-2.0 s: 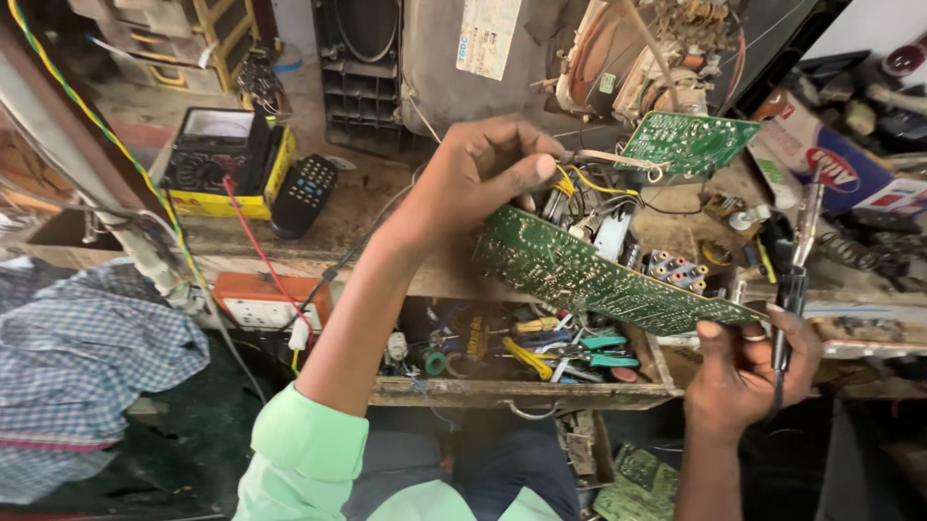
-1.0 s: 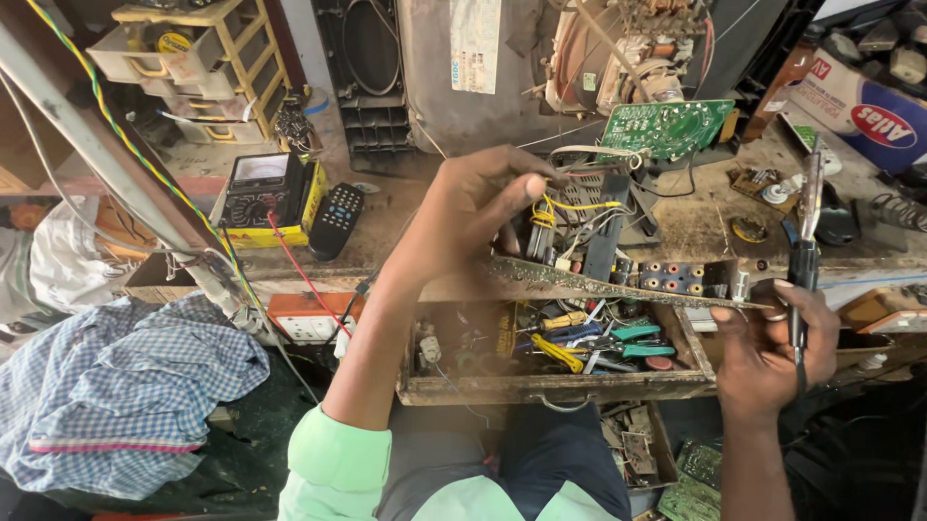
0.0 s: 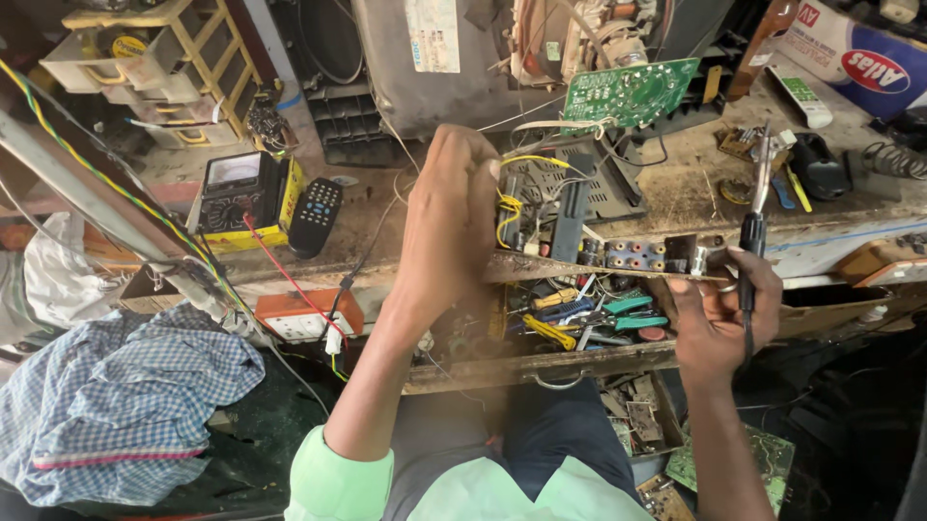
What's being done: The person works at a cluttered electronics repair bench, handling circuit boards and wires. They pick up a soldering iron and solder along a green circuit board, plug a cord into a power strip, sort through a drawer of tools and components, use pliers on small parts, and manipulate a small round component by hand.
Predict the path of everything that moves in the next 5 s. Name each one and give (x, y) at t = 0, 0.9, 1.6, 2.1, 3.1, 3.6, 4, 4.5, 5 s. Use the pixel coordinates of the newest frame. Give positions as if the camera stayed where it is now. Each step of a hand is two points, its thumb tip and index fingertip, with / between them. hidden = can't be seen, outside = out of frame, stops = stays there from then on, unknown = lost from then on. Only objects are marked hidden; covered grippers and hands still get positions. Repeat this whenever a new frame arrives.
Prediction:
large green circuit board: (594, 258) (585, 264) (575, 251) (583, 248) (572, 264) (585, 251) stops
soldering iron: (753, 229) (764, 231) (767, 215) (772, 204) (832, 221) outside hidden hidden hidden
coiled yellow wire: (507, 214) (516, 237) (516, 216) (517, 223) (534, 236) (527, 227) (529, 225) stops
left hand: (490, 166)/(486, 157) (501, 236)/(525, 204) (502, 219)/(524, 179) (506, 216)/(519, 185) (529, 194)/(526, 189) (518, 179)/(517, 179) (507, 190)/(519, 177) (521, 178)/(523, 174) (526, 181)/(509, 178)
right hand: (677, 280)/(731, 259) (676, 278)/(733, 258) (679, 259)/(733, 241) (679, 250)/(740, 230) (696, 280)/(754, 249) outside outside outside (646, 347)/(638, 331)

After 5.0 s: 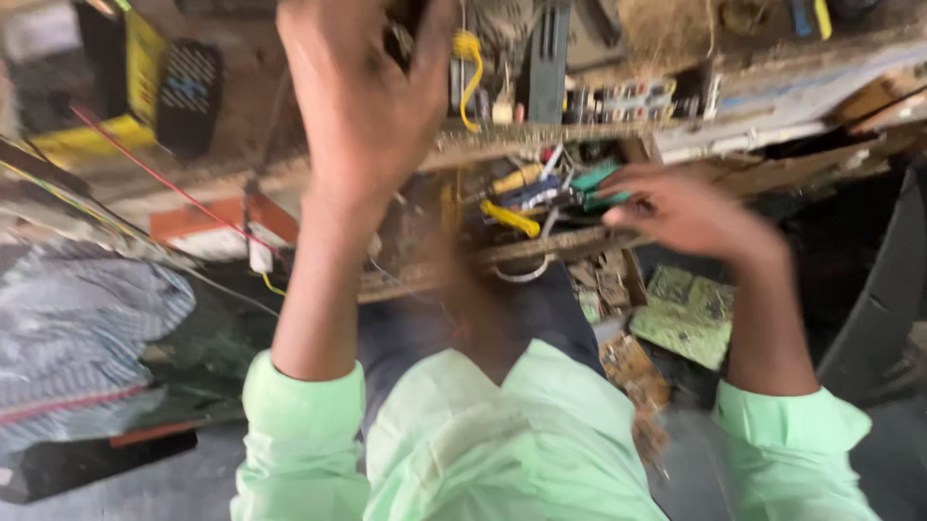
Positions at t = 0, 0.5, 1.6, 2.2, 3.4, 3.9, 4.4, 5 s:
large green circuit board: (543, 116) (542, 115) (564, 143) (542, 140) (532, 140) (532, 142) (523, 102) (520, 122)
teal-handled pliers: (591, 188) (589, 175) (553, 180) (548, 167) (587, 177) (561, 142) (541, 114) (539, 98)
coiled yellow wire: (468, 72) (469, 76) (502, 153) (496, 163) (484, 138) (491, 123) (464, 109) (453, 92)
left hand: (446, 0)/outside outside (482, 94)/(490, 54) (475, 107)/(488, 65) (477, 79)/outside (485, 75)/outside (452, 127)/(466, 20) (457, 111)/(440, 58)
right hand: (616, 221)/(608, 203) (595, 192)/(586, 169) (553, 223)/(560, 212) (536, 202)/(553, 186) (553, 198)/(567, 161) (515, 171)/(543, 173) (503, 128)/(524, 109) (510, 119)/(514, 87)

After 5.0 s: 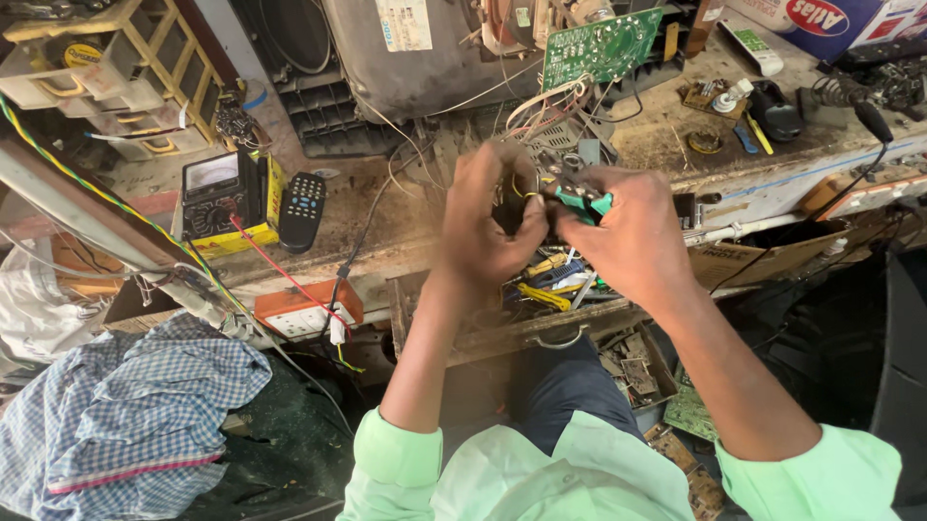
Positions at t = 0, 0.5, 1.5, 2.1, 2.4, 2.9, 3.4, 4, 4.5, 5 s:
large green circuit board: (572, 210) (557, 220) (560, 230) (554, 227) (550, 225) (566, 226) (569, 225) (556, 235) (561, 227) (559, 226)
teal-handled pliers: (579, 197) (596, 175) (584, 185) (578, 200) (595, 155) (596, 154) (629, 195) (558, 185) (565, 195) (574, 171)
coiled yellow wire: (527, 194) (542, 187) (541, 201) (539, 193) (537, 189) (552, 190) (544, 185) hidden hidden hidden
left hand: (527, 207)/(521, 175) (513, 187)/(501, 161) (507, 197)/(515, 186) (513, 194)/(518, 170) (506, 158)/(512, 168) (526, 155)/(527, 161) (508, 150)/(519, 162) (492, 151)/(515, 154) (500, 143)/(519, 148) (514, 147)/(524, 151)
right hand: (560, 211)/(561, 191) (573, 190)/(584, 187) (574, 208)/(572, 183) (575, 195)/(568, 172) (559, 200)/(569, 174) (573, 188)/(572, 151) (597, 229)/(601, 195) (572, 212)/(569, 176) (574, 205)/(571, 172) (583, 201)/(579, 169)

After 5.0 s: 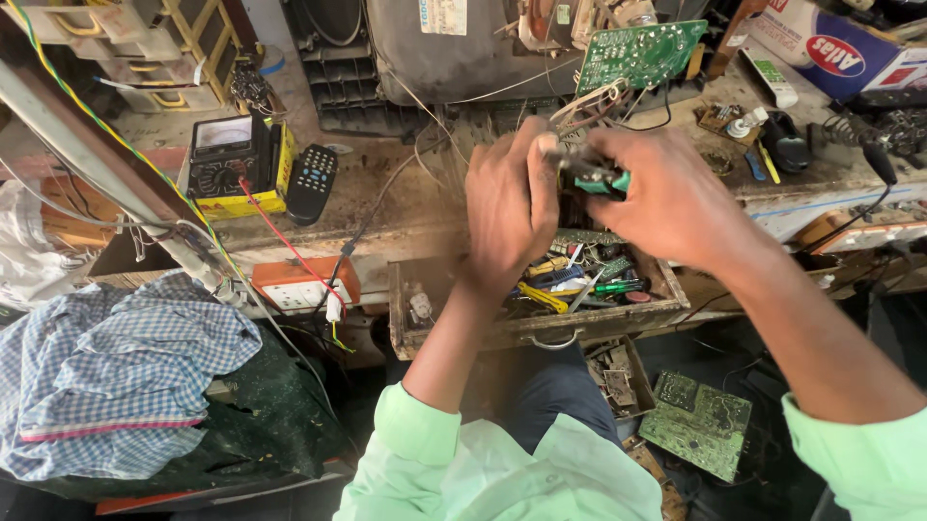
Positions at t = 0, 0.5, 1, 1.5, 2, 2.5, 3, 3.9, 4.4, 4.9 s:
large green circuit board: (577, 224) (595, 219) (582, 216) (597, 218) (589, 225) (587, 222) (604, 216) (605, 227) stops
teal-handled pliers: (594, 174) (640, 162) (602, 172) (750, 128) (626, 191) (636, 168) (703, 303) (759, 254) stops
coiled yellow wire: hidden (572, 167) (601, 165) (638, 162) (574, 182) (582, 182) (615, 329) hidden hidden hidden
left hand: (544, 140)/(550, 147) (537, 133)/(546, 152) (534, 126)/(548, 139) (518, 127)/(537, 144) (534, 134)/(546, 148) (521, 131)/(542, 145) (518, 117)/(534, 139) (569, 194)/(544, 198) (568, 197)/(541, 189) (537, 200)/(517, 201)
right hand: (599, 205)/(600, 172) (600, 186)/(614, 164) (595, 174)/(600, 142) (669, 191)/(669, 158) (611, 206)/(611, 180) (594, 192)/(609, 160) (665, 316)/(652, 288) (712, 238)/(731, 246) (712, 244)/(729, 252) (716, 241)/(737, 252)

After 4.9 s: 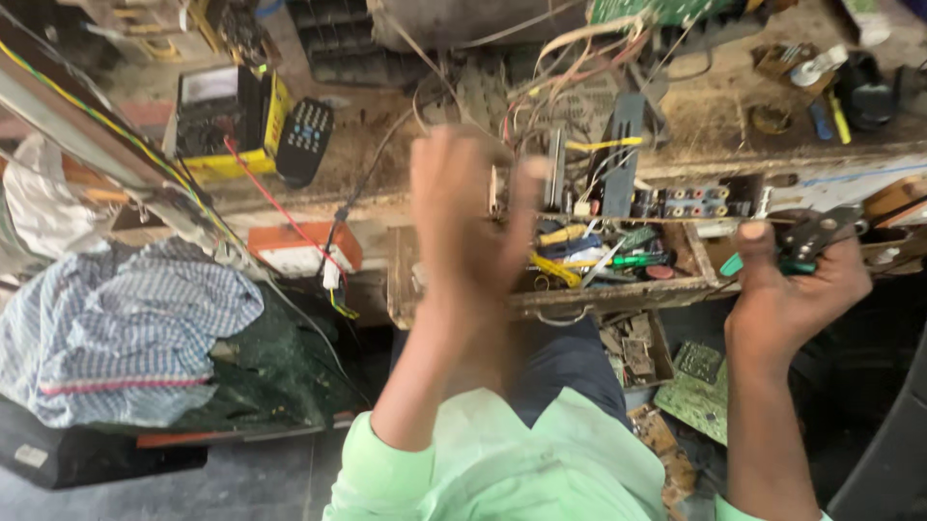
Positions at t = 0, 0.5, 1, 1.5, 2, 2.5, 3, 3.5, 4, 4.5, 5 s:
large green circuit board: (616, 205) (612, 148) (599, 121) (615, 130) (633, 151) (640, 166) (616, 209) (582, 151) (575, 150) (602, 143) (602, 143)
teal-handled pliers: (800, 246) (812, 155) (777, 175) (600, 253) (638, 243) (638, 243) (638, 243) (638, 243) (638, 243) (638, 250) (638, 255)
left hand: (527, 170)/(505, 171) (505, 96)/(494, 93) (506, 38)/(504, 17) (533, 93)/(557, 75) (555, 111)/(612, 61) (538, 160)/(581, 89) (515, 237)/(510, 230) (494, 215)/(496, 188) (497, 219)/(494, 190) (604, 254)/(637, 212) (634, 227)/(634, 212)
right hand: (748, 220)/(775, 232) (765, 136)/(783, 151) (744, 160)/(757, 169) (591, 271)/(598, 231) (659, 193)/(659, 167) (720, 122)/(737, 102) (786, 208)/(765, 211) (684, 184)/(691, 154) (568, 219)/(562, 229) (625, 239)/(622, 228) (619, 279)/(612, 248)

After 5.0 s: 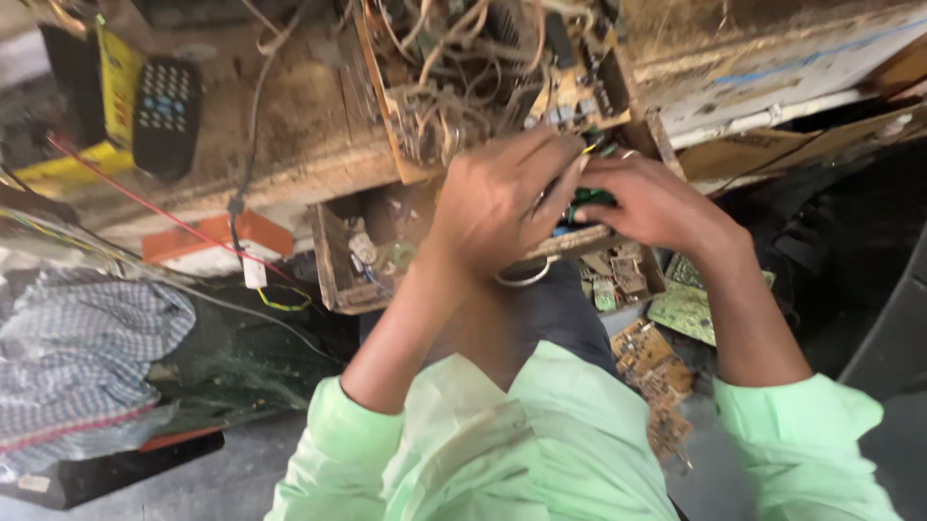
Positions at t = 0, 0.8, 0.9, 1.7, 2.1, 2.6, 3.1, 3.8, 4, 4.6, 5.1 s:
teal-handled pliers: (591, 198) (705, 211) (701, 217) (664, 203) (654, 198) (655, 202) (635, 211) (606, 194) stops
left hand: (575, 170)/(573, 151) (570, 167)/(569, 151) (575, 167)/(569, 153) (470, 46)/(451, 12) outside outside (508, 210)/(546, 162) (559, 179)/(558, 154) (559, 176)/(556, 157) (565, 180)/(560, 166) (562, 181)/(558, 172)
right hand: (579, 221)/(568, 185) (670, 217)/(673, 177) (668, 214)/(672, 178) (632, 195)/(634, 146) (630, 192)/(629, 143) (628, 196)/(616, 164) (623, 222)/(634, 162) (616, 227)/(627, 132) (625, 224)/(627, 143) (620, 214)/(625, 167) (637, 200)/(641, 136)

